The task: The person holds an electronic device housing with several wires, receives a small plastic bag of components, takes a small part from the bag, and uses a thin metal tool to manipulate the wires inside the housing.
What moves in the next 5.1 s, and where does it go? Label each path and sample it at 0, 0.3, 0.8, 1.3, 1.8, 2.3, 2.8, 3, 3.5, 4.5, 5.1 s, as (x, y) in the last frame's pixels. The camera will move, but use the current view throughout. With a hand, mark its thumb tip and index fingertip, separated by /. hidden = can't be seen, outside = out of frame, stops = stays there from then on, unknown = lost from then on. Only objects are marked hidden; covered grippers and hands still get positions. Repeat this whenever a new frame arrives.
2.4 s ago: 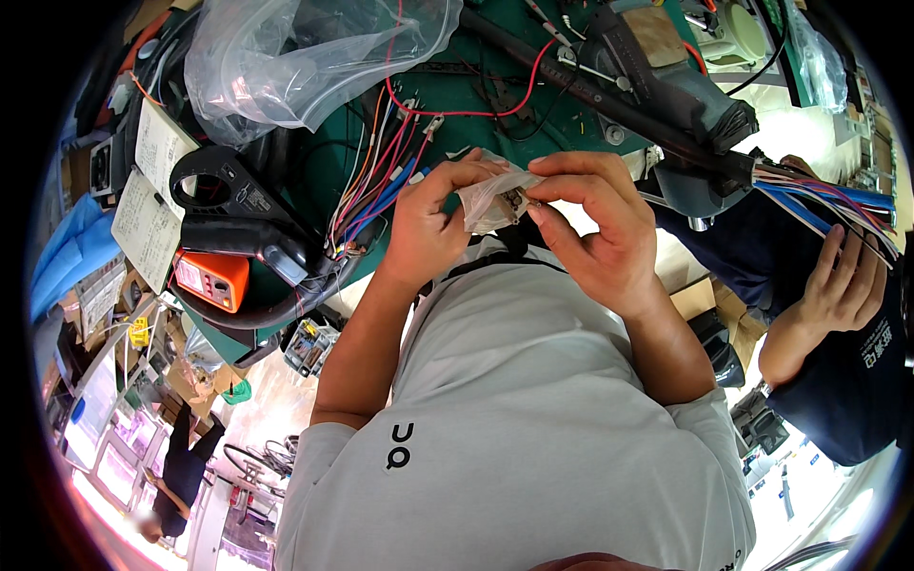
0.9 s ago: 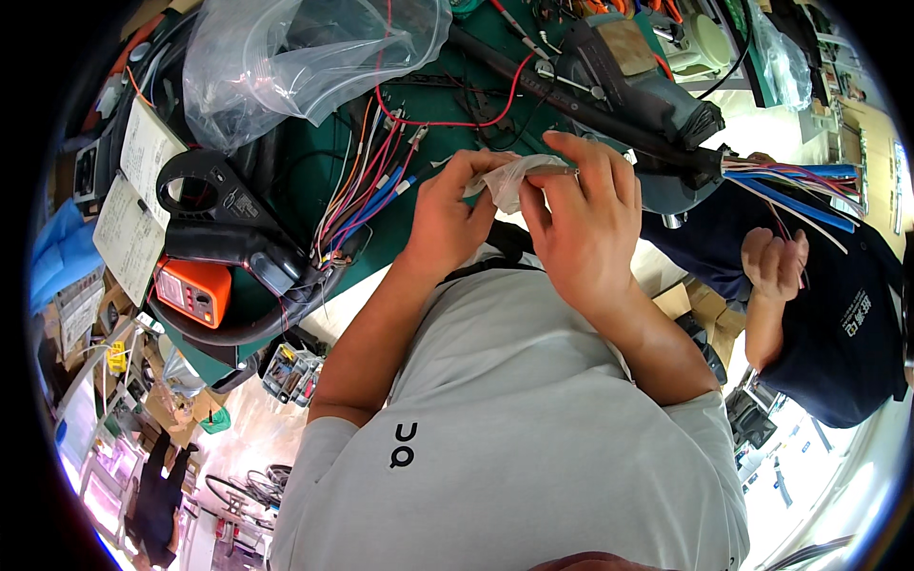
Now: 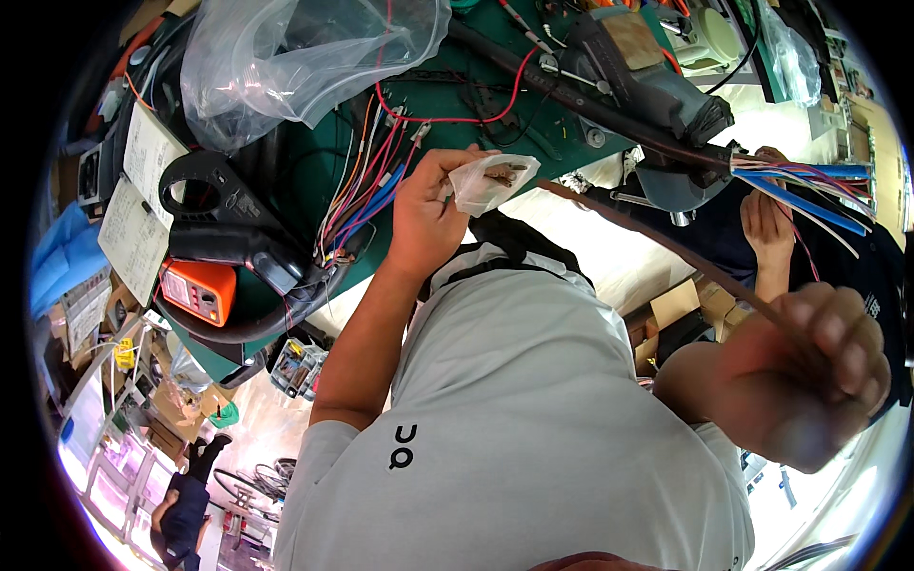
narrow clear plastic bag of files: (488, 183) (486, 183) (490, 190) (482, 194) (489, 191) (491, 187) (493, 184) (492, 187) (507, 189) (494, 183) (493, 193)
thin metal needle file: (678, 250) (690, 248) (577, 217) hidden hidden hidden hidden hidden hidden hidden hidden
left hand: (487, 183)/(478, 161) (487, 182)/(476, 162) (489, 189)/(480, 170) (492, 196)/(491, 176) (486, 190)/(483, 169) (496, 192)/(481, 169) (482, 187)/(490, 168) (486, 191)/(498, 171) (491, 198)/(500, 175) (481, 187)/(500, 162) (495, 201)/(496, 169)
right hand: (845, 434)/(837, 392) (855, 379)/(843, 325) (551, 224)/(596, 153) (503, 204)/(513, 177) (530, 207)/(543, 182) (526, 231)/(510, 183) (514, 216)/(511, 161) (512, 201)/(521, 171) (540, 200)/(560, 184) (520, 197)/(519, 180) (516, 211)/(517, 191)

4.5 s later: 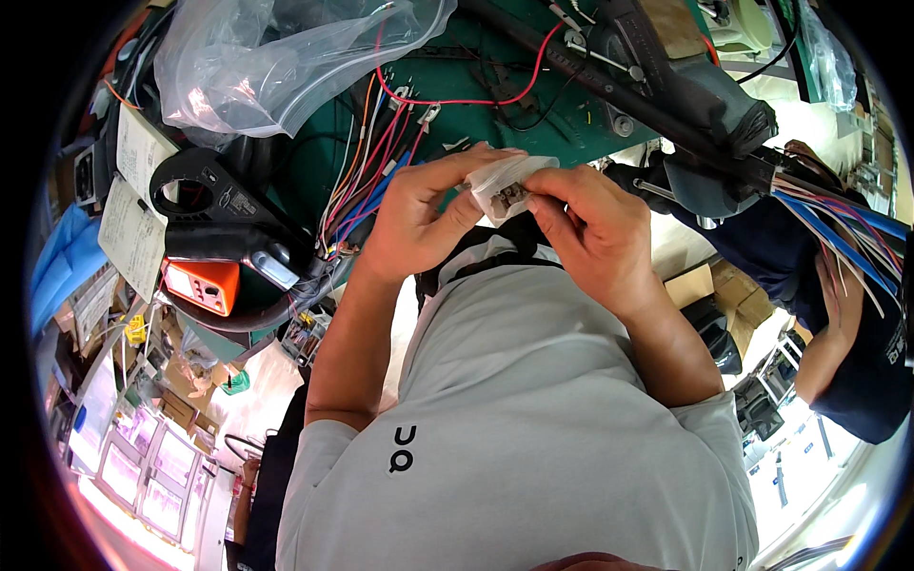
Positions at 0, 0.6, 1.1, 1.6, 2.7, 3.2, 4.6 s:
narrow clear plastic bag of files: (506, 184) (505, 195) (504, 196) (510, 129) (466, 67) stops
thin metal needle file: hidden hidden hidden hidden (285, 237) (351, 175) outside
black plastic charging gun housing: (226, 220) (226, 220) (226, 220) (226, 220) (226, 220) (233, 211) (145, 251)
left hand: (490, 192)/(513, 159) (506, 207)/(509, 166) (503, 206)/(510, 168) (485, 140)/(488, 120) (282, 268)/(320, 236) (224, 214)/(234, 208) (103, 287)/(126, 224)

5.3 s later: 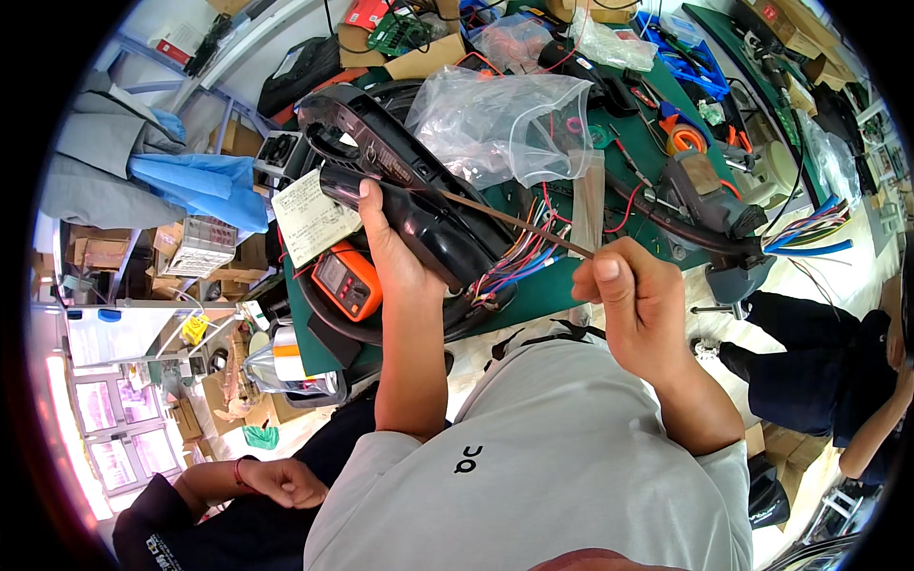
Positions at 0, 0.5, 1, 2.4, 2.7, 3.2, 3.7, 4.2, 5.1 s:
narrow clear plastic bag of files: (588, 204) (588, 204) (588, 204) (588, 204) (588, 204) (588, 204) (581, 210) (594, 258) (616, 257)
thin metal needle file: (526, 226) (520, 235) (523, 242) (532, 259) (560, 270) (635, 254) (685, 227) (712, 235) (662, 231)
black plastic charging gun housing: (410, 193) (411, 206) (422, 219) (439, 242) (449, 241) (419, 237) stops
left hand: (364, 184)/(408, 168) (371, 195)/(409, 183) (388, 210)/(422, 202) (423, 229)/(446, 234) (433, 227)/(453, 232) (440, 232)/(401, 238) (593, 193)/(572, 176) (608, 266)/(617, 258) (619, 265)/(628, 249)
right hand: (597, 258)/(588, 277) (570, 272)/(578, 259) (571, 267)/(574, 270) (567, 272)/(570, 272) (594, 287)/(595, 288) (663, 280)/(649, 289) (703, 281)/(687, 280) (662, 245)/(661, 234) (637, 234)/(634, 223)

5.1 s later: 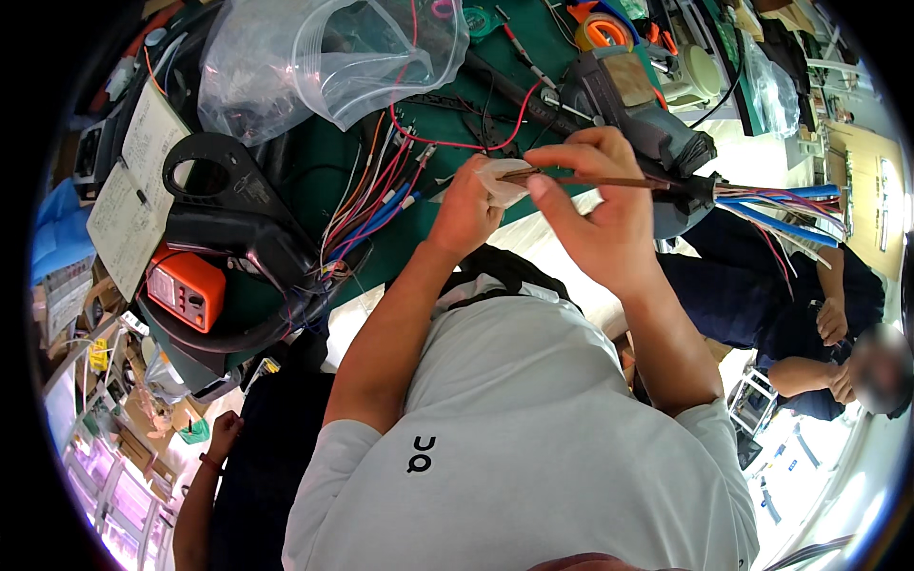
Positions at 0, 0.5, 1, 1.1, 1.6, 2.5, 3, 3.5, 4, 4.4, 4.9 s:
narrow clear plastic bag of files: (503, 181) (504, 181) (499, 187) (500, 184) (501, 185) (443, 110) (436, 111) stops
thin metal needle file: (586, 180) (563, 175) (523, 185) hidden hidden hidden hidden hidden hidden hidden hidden
thin metal needle file: hidden hidden hidden hidden (530, 180) (683, 167) (192, 346) (258, 462) (257, 500) (260, 503) (273, 476)
left hand: (508, 192)/(521, 173) (513, 194)/(518, 171) (512, 196)/(518, 174) (509, 196)/(515, 173) (511, 196)/(516, 174) (474, 143)/(431, 103) (225, 361)/(262, 320) (288, 468)/(292, 433) (251, 531)/(240, 523) (259, 536)/(250, 532) (253, 516)/(249, 514)
right hand: (543, 181)/(539, 164) (536, 182)/(537, 173) (538, 189)/(532, 170) (558, 184)/(556, 164) (551, 192)/(558, 182) (856, 168)/(837, 144) (157, 342)/(169, 337) (257, 484)/(268, 479) (274, 489)/(275, 476) (275, 486)/(276, 473) (296, 450)/(293, 432)

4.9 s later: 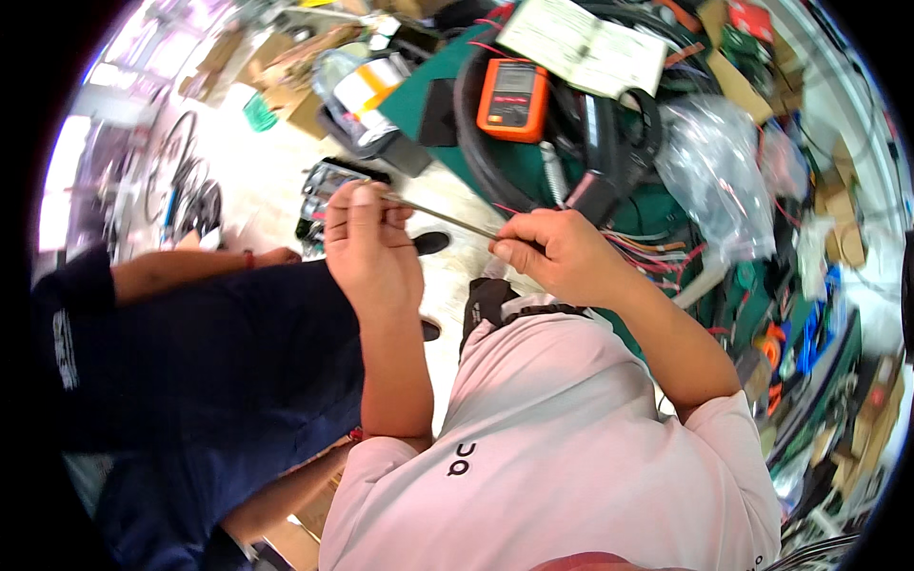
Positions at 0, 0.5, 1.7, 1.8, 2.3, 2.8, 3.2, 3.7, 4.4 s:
thin metal needle file: (454, 221) (685, 222) (810, 309) (823, 318) (856, 322) (863, 332) (868, 332) (868, 320) (864, 300)
black plastic charging gun housing: (614, 154) (608, 155) (718, 111) (720, 111) (756, 105) (767, 110) (774, 115) (773, 120) (777, 123)
left hand: (369, 189)/(370, 183) (601, 181)/(573, 160) (691, 59)/(756, 117) (693, 58)/(760, 115) (719, 46)/(796, 141) (732, 43)/(811, 142) (740, 47)/(816, 148) (747, 53)/(811, 152) (741, 63)/(810, 152)
right hand: (505, 249)/(503, 242) (716, 292)/(691, 294) (778, 397)/(796, 399) (793, 409)/(803, 405) (815, 413)/(828, 408) (823, 402)/(840, 407) (825, 402)/(843, 406) (823, 366)/(849, 394) (832, 323)/(853, 362)

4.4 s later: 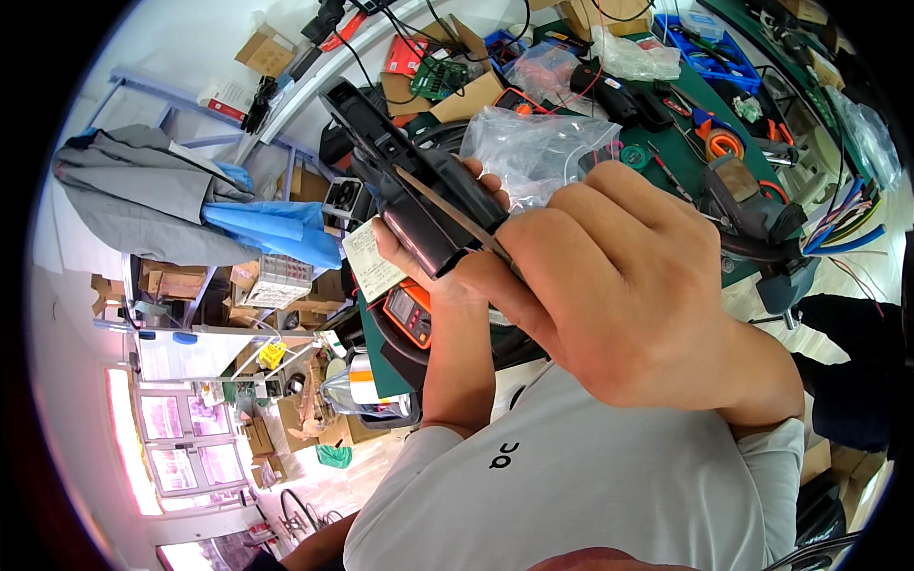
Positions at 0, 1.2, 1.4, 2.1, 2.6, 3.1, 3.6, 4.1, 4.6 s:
thin metal needle file: (468, 226) (463, 219) (460, 221) (462, 218) (469, 219) (469, 221) (537, 240) (579, 258) (593, 241)
black plastic charging gun housing: (417, 186) (415, 189) (413, 191) (412, 197) (416, 198) (413, 200) (396, 228) (437, 233) (445, 229)
left hand: (361, 231)/(438, 155) (358, 239)/(437, 163) (359, 240)/(434, 165) (362, 248)/(426, 177) (363, 250)/(434, 178) (359, 257)/(419, 181) (410, 293)/(441, 212) (485, 291)/(492, 256) (508, 278)/(500, 248)
right hand: (505, 257)/(535, 241) (520, 266)/(522, 238) (520, 267)/(519, 237) (524, 262)/(511, 233) (517, 253)/(534, 242) (516, 251)/(527, 240) (593, 256)/(590, 271) (619, 275)/(602, 281) (630, 261)/(619, 259)

